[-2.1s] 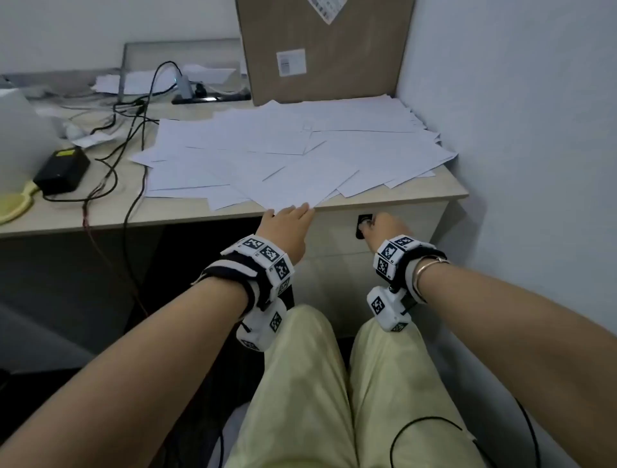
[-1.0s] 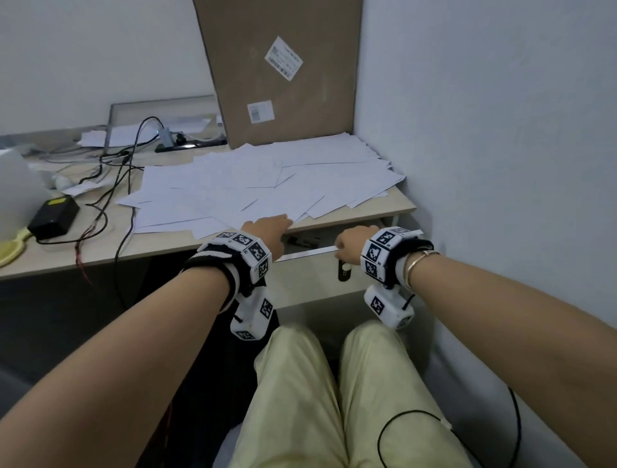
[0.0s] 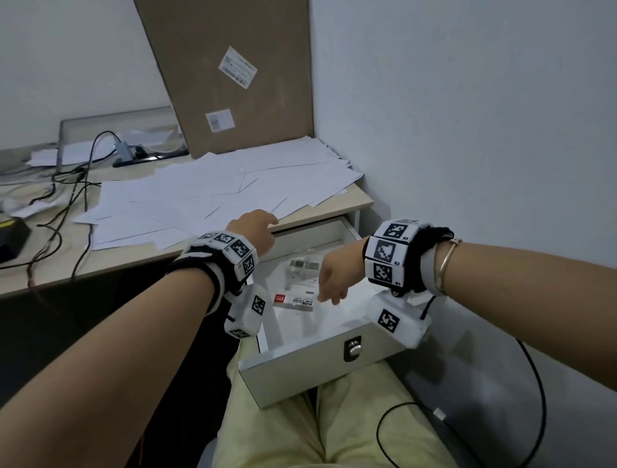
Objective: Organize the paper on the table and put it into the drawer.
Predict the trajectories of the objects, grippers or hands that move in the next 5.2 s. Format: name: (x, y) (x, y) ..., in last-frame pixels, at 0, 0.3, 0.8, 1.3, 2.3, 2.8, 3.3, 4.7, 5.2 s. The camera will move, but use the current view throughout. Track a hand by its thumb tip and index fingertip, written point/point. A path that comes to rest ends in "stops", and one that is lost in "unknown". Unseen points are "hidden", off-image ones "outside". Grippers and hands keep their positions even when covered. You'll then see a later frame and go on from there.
white desk drawer: (323, 318) (340, 322) stops
stack of white paper sheets: (236, 190) (236, 190) (242, 183) (237, 185) (246, 184) (247, 181) (243, 180) (241, 178) (237, 175)
left hand: (265, 229)/(276, 217) (246, 209)/(246, 196) (219, 197)/(200, 191) (227, 209)/(206, 203) (265, 205)/(256, 190) (265, 205)/(252, 187) (265, 205)/(253, 179) (223, 194)/(204, 213) (237, 184)/(248, 225)
right hand: (316, 297)/(329, 302) (311, 205)/(312, 203) (296, 190)/(309, 175) (272, 210)/(290, 189) (310, 161)/(320, 164) (312, 163)/(322, 162) (296, 189)/(305, 183) (314, 181)/(314, 177) (306, 192)/(309, 189)

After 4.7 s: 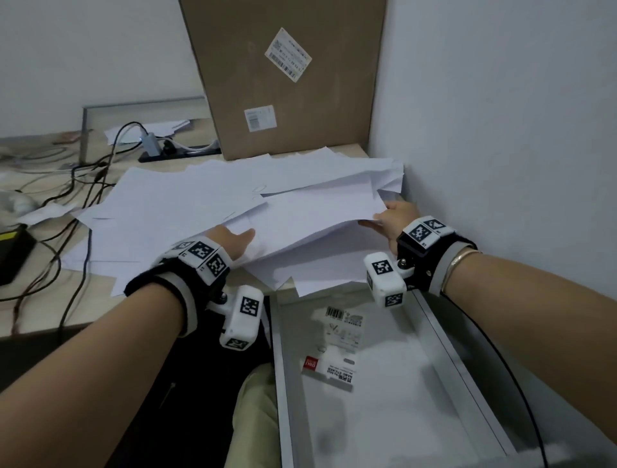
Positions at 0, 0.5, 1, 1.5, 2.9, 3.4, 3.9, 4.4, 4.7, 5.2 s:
stack of white paper sheets: (280, 207) (275, 210) (277, 212) (284, 206) (272, 192) (272, 194) (308, 119) (276, 199) (288, 199) (311, 192)
left hand: (254, 230)/(229, 247) (274, 229)/(282, 280) (271, 267)/(272, 271) (248, 263)/(243, 262) (258, 222)/(271, 225) (274, 223)/(282, 227) (279, 148)/(286, 146) (257, 231)/(253, 235) (232, 202)/(230, 219) (270, 215)/(272, 218)
right hand: (372, 219)/(371, 210) (360, 235)/(363, 227) (374, 233)/(377, 238) (380, 204)/(381, 208) (358, 222)/(351, 219) (376, 224)/(369, 218) (388, 164)/(385, 165) (362, 226)/(355, 223) (367, 221)/(360, 223) (370, 221)/(363, 219)

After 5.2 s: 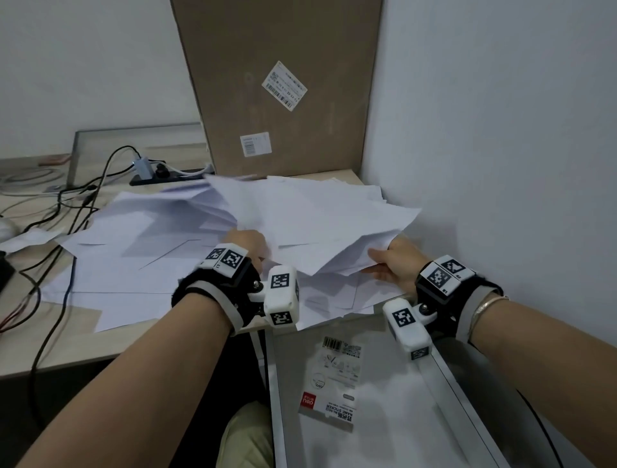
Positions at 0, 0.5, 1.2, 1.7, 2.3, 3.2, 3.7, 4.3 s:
stack of white paper sheets: (308, 220) (314, 235) (314, 256) (324, 261) (308, 246) (234, 234) (275, 260) (292, 238)
single white paper sheet: hidden hidden hidden hidden hidden (414, 170) (336, 221) hidden
left hand: (267, 244)/(268, 246) (254, 243)/(249, 242) (248, 268)/(255, 255) (277, 247)/(279, 256) (255, 262)/(240, 249) (203, 273)/(187, 273) (245, 276)/(248, 280) (263, 265)/(247, 265)
right hand: (367, 250)/(361, 247) (391, 227)/(376, 238) (372, 264)/(374, 254) (378, 272)/(370, 259) (385, 239)/(391, 250) (449, 203)/(445, 195) (371, 237)/(374, 228) (347, 266)/(350, 264)

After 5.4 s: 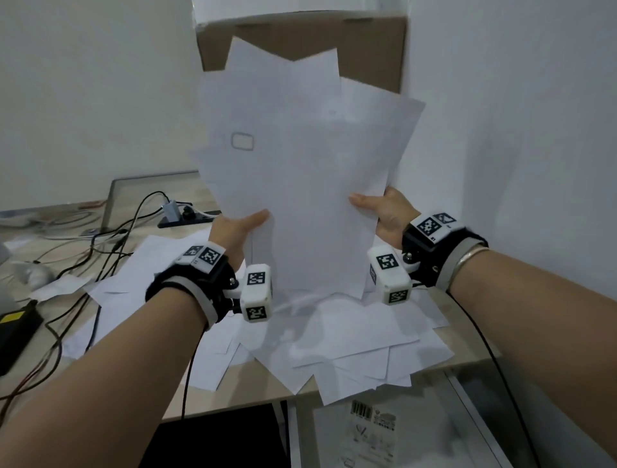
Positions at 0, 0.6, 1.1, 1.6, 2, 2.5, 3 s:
stack of white paper sheets: (304, 178) (300, 194) (321, 203) (259, 264) (292, 263) (299, 254) (346, 237)
single white paper sheet: hidden hidden (316, 113) (402, 150) (345, 249) hidden hidden
left hand: (269, 214)/(262, 205) (273, 217)/(260, 212) (288, 248)/(284, 251) (248, 291)/(245, 299) (283, 269)/(297, 285) (288, 288)/(284, 292) (272, 273)/(222, 277)
right hand: (341, 194)/(345, 190) (355, 168)/(344, 180) (395, 158)/(387, 168) (444, 200)/(437, 198) (380, 274)/(368, 267) (359, 281)/(373, 301) (413, 267)/(412, 258)

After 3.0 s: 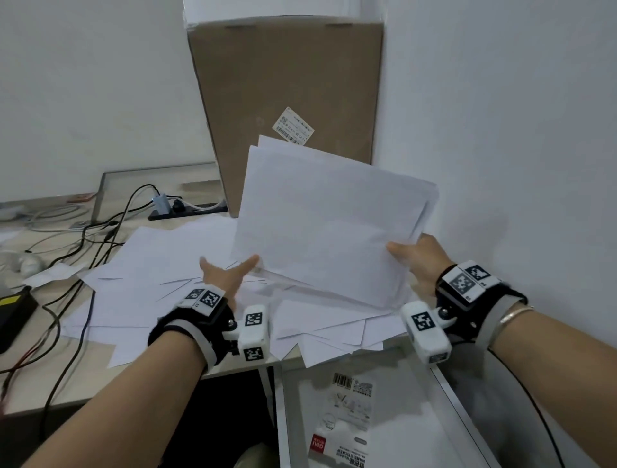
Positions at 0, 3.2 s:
stack of white paper sheets: (328, 222) (286, 269)
left hand: (260, 256)/(214, 262) (252, 288)/(250, 286)
right hand: (386, 247)/(387, 241) (377, 246)/(386, 259)

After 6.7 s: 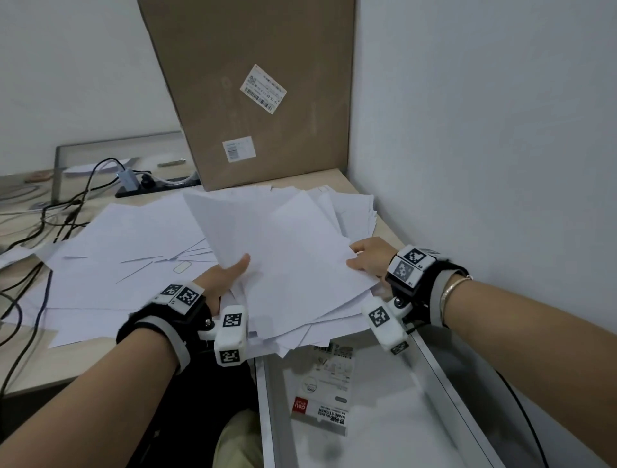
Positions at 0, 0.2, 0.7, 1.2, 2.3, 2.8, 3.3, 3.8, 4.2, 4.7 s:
stack of white paper sheets: (289, 261) (277, 253) (263, 136) (269, 185) (227, 212) (232, 226) (231, 232) (201, 238) (204, 247) (224, 247)
fanned bunch of white sheets: hidden hidden hidden hidden (335, 220) (312, 216) (313, 208) (325, 164) (345, 109) (302, 168)
left hand: (253, 257)/(252, 273) (249, 271)/(239, 267) (241, 186)/(234, 173) (234, 185)/(231, 175) (213, 247)/(207, 257) (211, 256)/(201, 264) (207, 261)/(204, 265) (185, 265)/(178, 273) (182, 268)/(179, 275) (206, 239)/(227, 252)
right hand: (349, 262)/(348, 262) (343, 267)/(348, 266) (327, 175)/(325, 164) (303, 188)/(307, 177) (352, 243)/(356, 245) (327, 228)/(332, 227) (286, 238)/(293, 244) (371, 198)/(364, 201) (381, 158)/(377, 157) (354, 196)/(349, 197)

